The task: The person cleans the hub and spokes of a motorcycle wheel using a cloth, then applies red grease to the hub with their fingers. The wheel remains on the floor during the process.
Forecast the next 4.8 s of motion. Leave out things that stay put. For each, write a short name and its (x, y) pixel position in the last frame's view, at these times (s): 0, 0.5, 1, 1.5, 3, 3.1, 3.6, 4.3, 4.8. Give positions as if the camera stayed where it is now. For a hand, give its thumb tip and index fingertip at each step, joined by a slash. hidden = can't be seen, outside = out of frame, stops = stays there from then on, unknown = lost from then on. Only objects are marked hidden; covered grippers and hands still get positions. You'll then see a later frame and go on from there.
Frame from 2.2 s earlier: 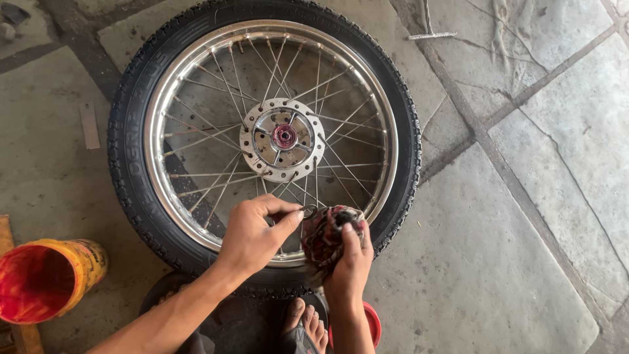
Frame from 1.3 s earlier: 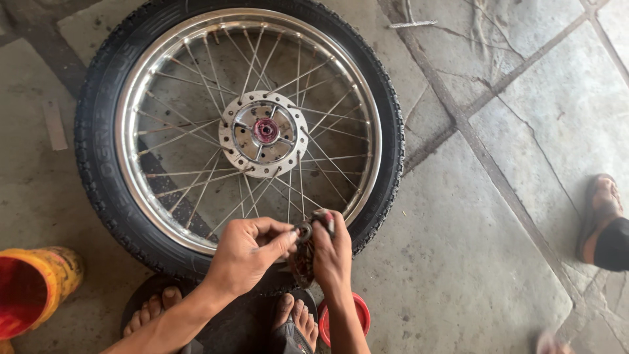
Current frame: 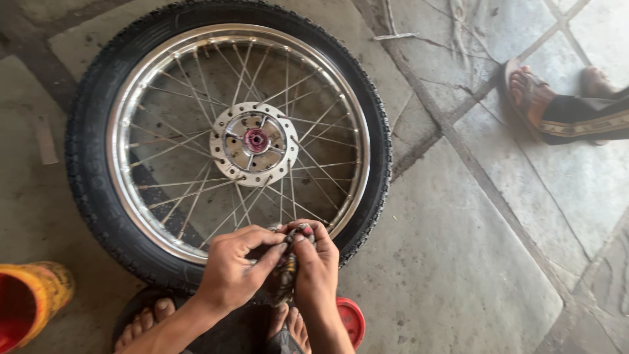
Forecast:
dirty patterned cloth: (289, 264) (291, 263) (300, 251) (289, 251) (285, 260) (288, 264) (286, 270) (290, 254) (270, 261)
small black seal ring: hidden (288, 237) (286, 230) hidden hidden hidden (279, 232) (284, 230) (260, 139)
left hand: (279, 248)/(281, 238) (281, 242)/(286, 234) (274, 240)/(281, 225) (280, 250)/(283, 241) (279, 249)/(273, 238) (281, 247)/(271, 236) (276, 241)/(276, 223) (279, 234)/(282, 226) (251, 140)/(253, 132)
right hand: (298, 236)/(292, 227) (300, 235)/(296, 227) (302, 235)/(301, 226) (282, 241)/(289, 235) (295, 229)/(289, 228) (300, 228)/(290, 228) (298, 239)/(292, 231) (295, 234)/(303, 225) (269, 251)/(283, 232)

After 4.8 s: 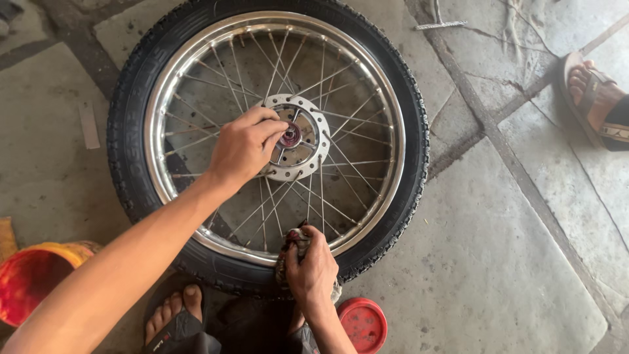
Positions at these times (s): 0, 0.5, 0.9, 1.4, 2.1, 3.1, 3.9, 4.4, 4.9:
dirty patterned cloth: (293, 254) (293, 254) (292, 255) (292, 258) (305, 265) (66, 166) (146, 153) (228, 188) (209, 202)
flat metal strip: (89, 126) (89, 126) (89, 126) (89, 126) (89, 126) (89, 126) (149, 108) (356, 235) (313, 138)
left hand: (281, 133)/(283, 125) (283, 138)/(287, 136) (291, 140)/(291, 129) (285, 132)/(285, 134) (296, 156)/(297, 150) (98, 128)/(53, 146) (161, 163)/(154, 141) (270, 202)/(261, 191) (261, 195)/(248, 179)
right hand: (292, 244)/(307, 227) (292, 248)/(305, 231) (292, 248)/(304, 230) (292, 253)/(304, 234) (305, 259)/(319, 241) (317, 285)/(316, 262) (330, 269)/(331, 244) (366, 239)/(355, 240) (323, 154)/(330, 143)

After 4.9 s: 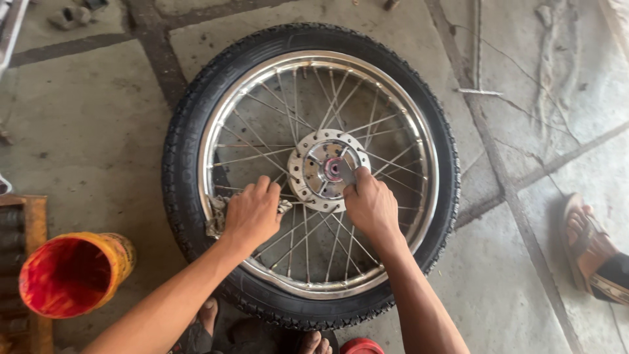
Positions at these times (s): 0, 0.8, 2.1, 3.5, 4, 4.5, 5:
dirty patterned cloth: (228, 211) (229, 219) (279, 211) (330, 308) stops
flat metal strip: (348, 172) (345, 169) (367, 206) (361, 272) stops
left hand: (279, 214)/(270, 196) (277, 213)/(277, 203) (304, 220)/(284, 201) (306, 169)/(314, 153) (316, 170)/(330, 150) (311, 164)/(327, 153) (315, 183)/(329, 162)
right hand: (350, 188)/(357, 177) (350, 182)/(352, 179) (370, 214)/(363, 215) (355, 281)/(349, 274) stops

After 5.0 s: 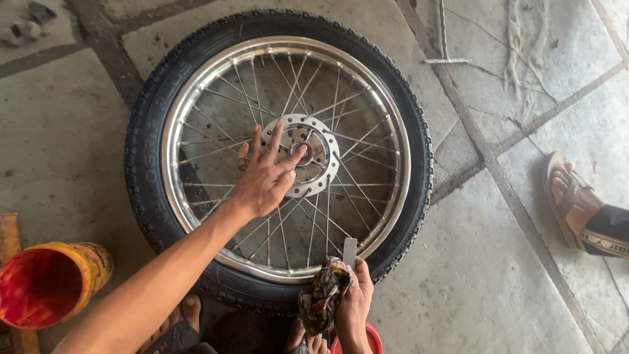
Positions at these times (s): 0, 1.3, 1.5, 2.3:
dirty patterned cloth: (324, 296) (323, 260) (316, 265) (358, 303)
flat metal strip: (349, 254) (354, 253) (346, 258) (413, 286)
left hand: (293, 173)/(306, 150) (325, 284)/(341, 284) (321, 287)/(326, 281) (334, 323)/(322, 317)
right hand: (347, 266)/(341, 260) (349, 261)/(353, 248) (342, 266)/(347, 252) (403, 295)/(412, 288)

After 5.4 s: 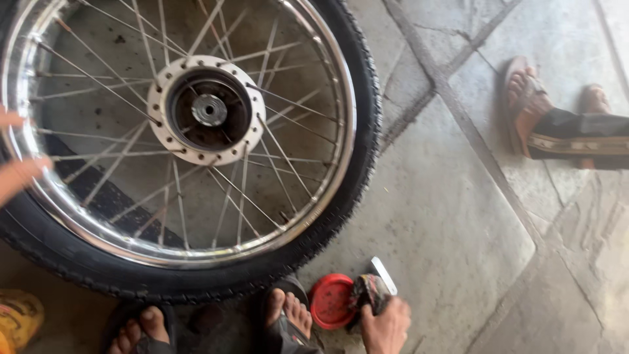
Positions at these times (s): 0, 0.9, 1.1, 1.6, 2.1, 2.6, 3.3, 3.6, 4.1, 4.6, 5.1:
spoked motorcycle wheel: (187, 110) (200, 138) stops
dirty patterned cloth: (367, 297) (282, 236) (250, 203) (218, 194) (263, 154) (211, 76) (201, 92) (195, 97) (215, 104) (198, 99) (193, 113)
left hand: (61, 155)/(45, 129) (195, 241)/(197, 227) (187, 209)/(190, 206) (170, 199)/(154, 161) (124, 180)/(94, 132) (46, 112)/(32, 67) (222, 120)/(251, 106) (239, 108)/(230, 103) (231, 129)/(235, 124) (236, 119)/(228, 97) (237, 126)/(207, 102)
right hand: (372, 304)/(391, 296) (357, 215)/(356, 206) (320, 222)/(333, 208) (283, 207)/(285, 200) (494, 124)/(491, 127) (431, 117)/(427, 111) (355, 163)/(377, 146) (353, 148)/(375, 142) (344, 178)/(365, 172) stops

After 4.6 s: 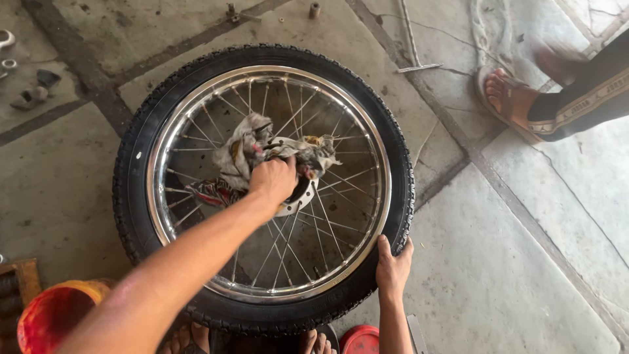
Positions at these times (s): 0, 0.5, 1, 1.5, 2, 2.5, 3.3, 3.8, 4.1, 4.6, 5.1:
dirty patterned cloth: (265, 159) (261, 168) (261, 171) (256, 181) (258, 193) (272, 187) (280, 193) (277, 205) (304, 180) (200, 169) (225, 167)
left hand: (292, 177)/(288, 159) (293, 181)/(272, 161) (283, 189)/(283, 172) (294, 174)/(264, 161) (281, 180)/(287, 172) (294, 178)/(267, 159) (292, 170)/(269, 170) (286, 179)/(285, 171) (292, 174)/(279, 175) (180, 153)/(170, 175) (218, 172)/(206, 171)
right hand: (383, 238)/(404, 235) (381, 238)/(404, 236) (382, 244)/(408, 242) (382, 242)/(403, 239) (382, 246)/(403, 242) (382, 241)/(404, 239) (385, 241)/(404, 238) (388, 245)/(403, 241) (388, 243)/(405, 239) (420, 309)/(434, 300) (422, 344)/(433, 341)

